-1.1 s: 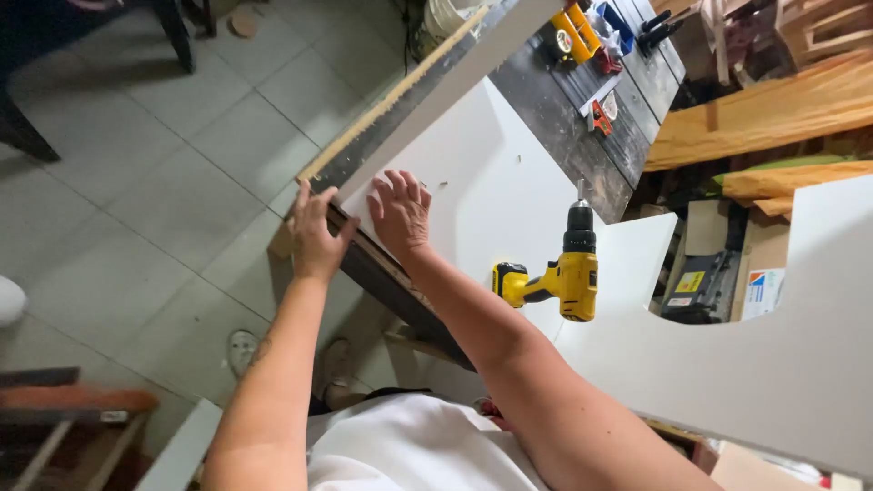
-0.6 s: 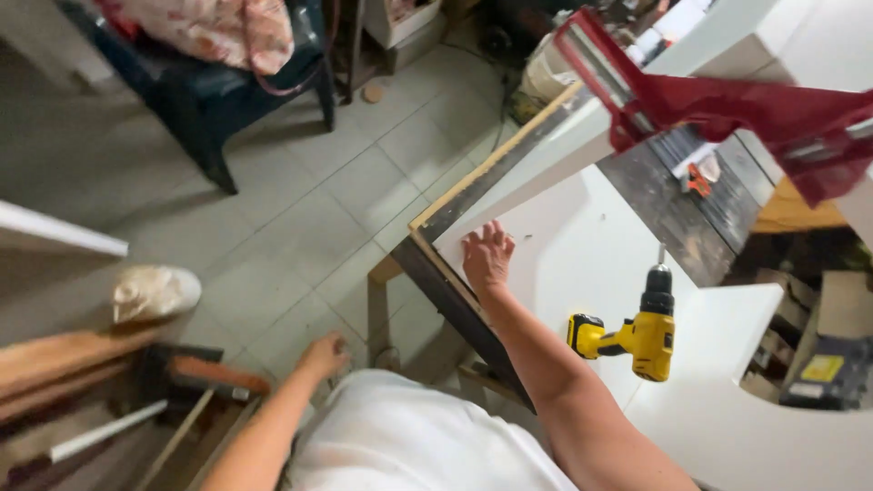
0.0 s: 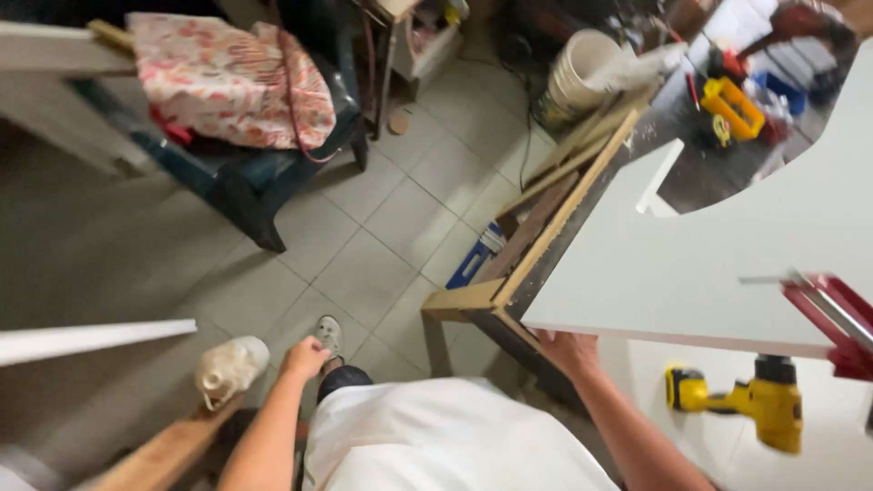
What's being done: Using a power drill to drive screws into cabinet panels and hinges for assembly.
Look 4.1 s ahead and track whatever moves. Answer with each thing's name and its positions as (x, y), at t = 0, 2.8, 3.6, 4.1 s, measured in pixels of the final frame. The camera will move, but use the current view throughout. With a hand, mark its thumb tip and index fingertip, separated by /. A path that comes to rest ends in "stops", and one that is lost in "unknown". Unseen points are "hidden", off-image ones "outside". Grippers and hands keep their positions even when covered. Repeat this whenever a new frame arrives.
folded reddish-brown sandpaper disc: hidden (669, 131) (474, 318) (485, 420)
left hand: (332, 349)/(323, 347) (658, 122)/(663, 122) (466, 300)/(491, 327) (472, 412)/(490, 414)
right hand: (538, 322)/(553, 316) (412, 202)/(415, 232) (462, 306)/(456, 312) (480, 417)/(495, 425)

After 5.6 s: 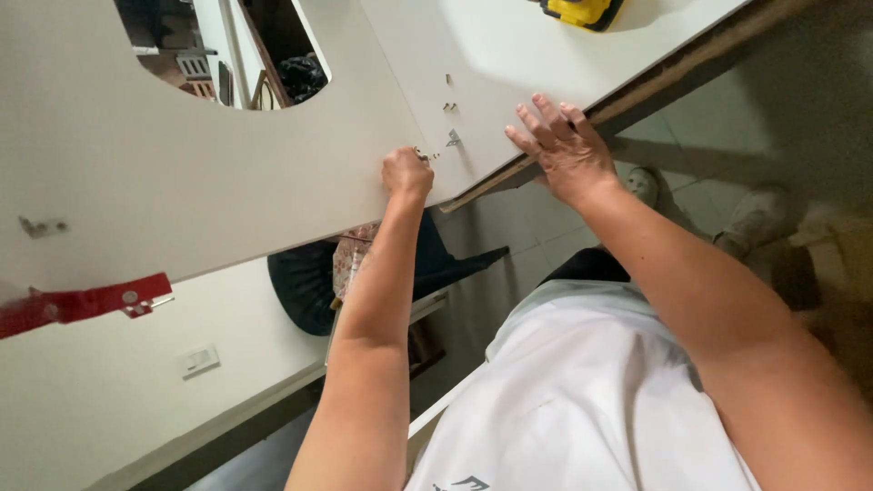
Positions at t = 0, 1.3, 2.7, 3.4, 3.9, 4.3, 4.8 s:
folded reddish-brown sandpaper disc: (421, 158) (432, 162) (442, 197) (467, 286) (430, 265) (457, 246) (431, 228)
left hand: (423, 162)/(419, 163) (432, 163)/(429, 165) (444, 193)/(436, 194) (476, 286)/(470, 280) (430, 267)/(425, 266) (452, 244)/(450, 253) (454, 235)/(438, 235)
right hand: (536, 181)/(513, 129) (542, 163)/(515, 124) (550, 170)/(517, 126) (454, 226)/(440, 169) (435, 248)/(446, 228) (470, 249)/(454, 233) (456, 263)/(421, 248)

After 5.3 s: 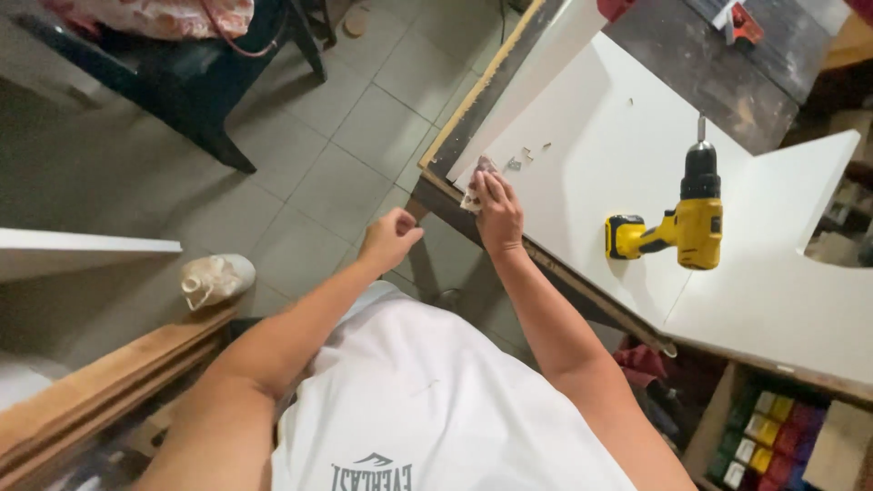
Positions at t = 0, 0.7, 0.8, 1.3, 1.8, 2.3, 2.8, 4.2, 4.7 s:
folded reddish-brown sandpaper disc: (479, 183) (489, 168) (488, 168) (499, 166) (484, 183) (491, 179) (497, 176) (490, 176) (481, 184)
left hand: (423, 233)/(414, 225) (386, 281)/(382, 281) (384, 280)/(381, 280) (381, 278)/(379, 279) (382, 279)/(379, 280) (381, 281)/(378, 282) (379, 281)/(376, 282) (378, 288)/(374, 289) (377, 291)/(373, 292)
right hand: (480, 201)/(476, 174) (487, 178)/(485, 158) (485, 178)/(482, 166) (493, 176)/(490, 174) (491, 186)/(487, 181) (493, 180)/(489, 177) stops

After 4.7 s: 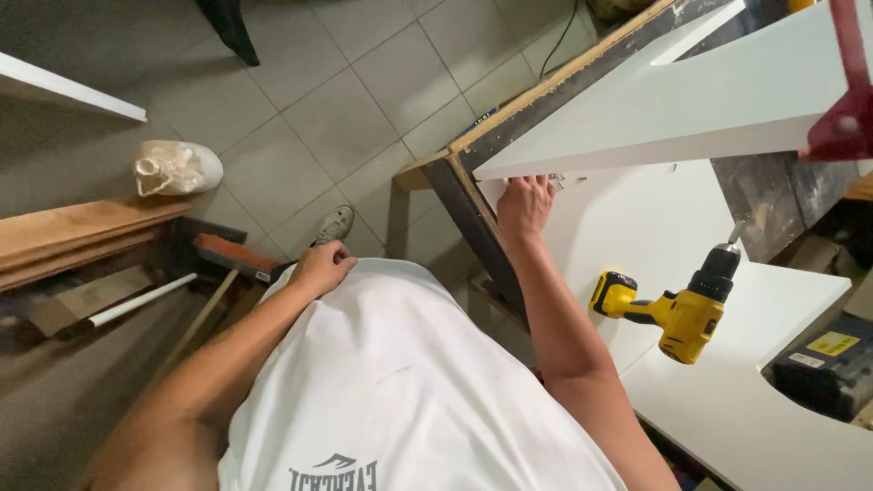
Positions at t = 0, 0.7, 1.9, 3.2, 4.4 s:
folded reddish-brown sandpaper disc: (498, 192) (480, 200) (502, 189) hidden hidden
right hand: (514, 193)/(510, 189) (491, 218)/(480, 202) (511, 194)/(506, 188) stops

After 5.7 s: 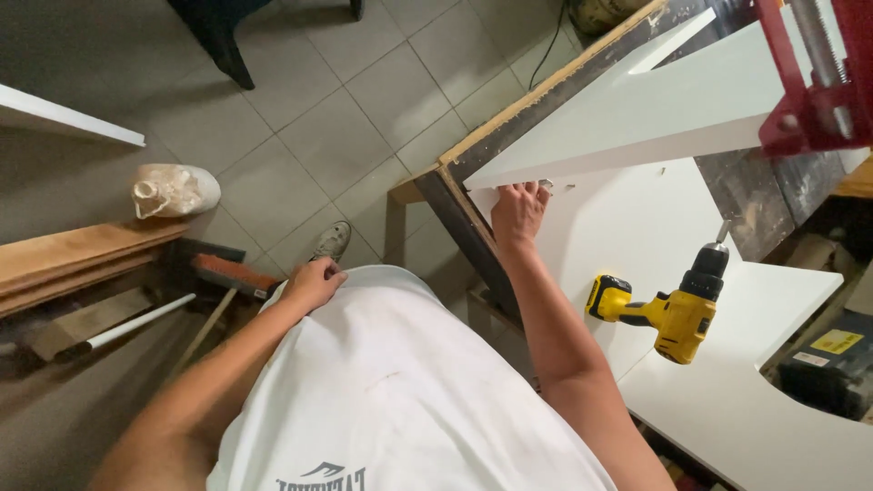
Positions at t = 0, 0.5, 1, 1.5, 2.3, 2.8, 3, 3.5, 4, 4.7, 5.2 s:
folded reddish-brown sandpaper disc: hidden hidden hidden hidden (489, 231) (476, 216) (480, 221) (516, 174) (506, 175) (494, 201) (494, 214)
left hand: (344, 275)/(339, 274) (344, 275)/(339, 274) (346, 273)/(342, 272) (348, 272)/(343, 271) (346, 271)/(341, 270) (349, 270)/(342, 268) (362, 261)/(353, 256) (511, 198)/(507, 153) (521, 208)/(518, 162) (520, 213)/(511, 163) (488, 225)/(485, 220)
right hand: (510, 200)/(502, 193) (511, 197)/(507, 191) (513, 199)/(507, 192) (497, 205)/(488, 198) (490, 216)/(500, 195) (485, 200)/(488, 197) (500, 207)/(497, 205) (513, 173)/(516, 177) (505, 174)/(506, 167) (493, 198)/(492, 191) (495, 233)/(521, 221)

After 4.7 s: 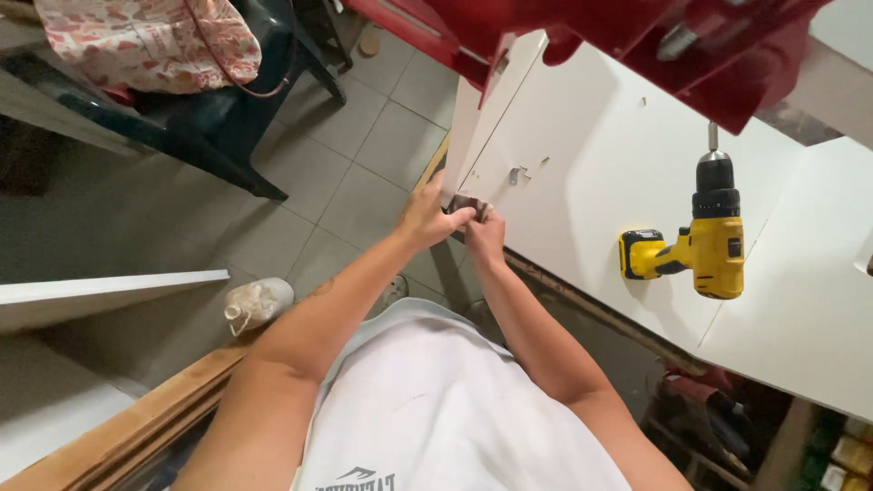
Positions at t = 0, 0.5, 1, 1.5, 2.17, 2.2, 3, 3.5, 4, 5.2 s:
folded reddish-brown sandpaper disc: (468, 207) (459, 222) (512, 196) (521, 215) (521, 215) (521, 215) (521, 215) (517, 201) (539, 211) (398, 312)
small metal angle bracket: (516, 175) (516, 175) (516, 175) (516, 175) (516, 175) (516, 175) (516, 175) (516, 175) (516, 175) (483, 190)
left hand: (473, 212)/(450, 171) (455, 235)/(450, 231) (445, 259)/(441, 243) (423, 277)/(421, 266) (442, 218)/(437, 187) (445, 217)/(439, 188) (451, 202)/(436, 209) (446, 209)/(430, 220) (563, 403)/(525, 447) (327, 408)/(326, 397)
right hand: (463, 206)/(459, 200) (464, 239)/(486, 217) (501, 221)/(519, 196) (422, 207)/(474, 159) (467, 239)/(468, 215) (466, 238)/(466, 213) (449, 215)/(458, 201) (478, 220)/(487, 198) (529, 199)/(533, 182) (471, 224)/(475, 198)

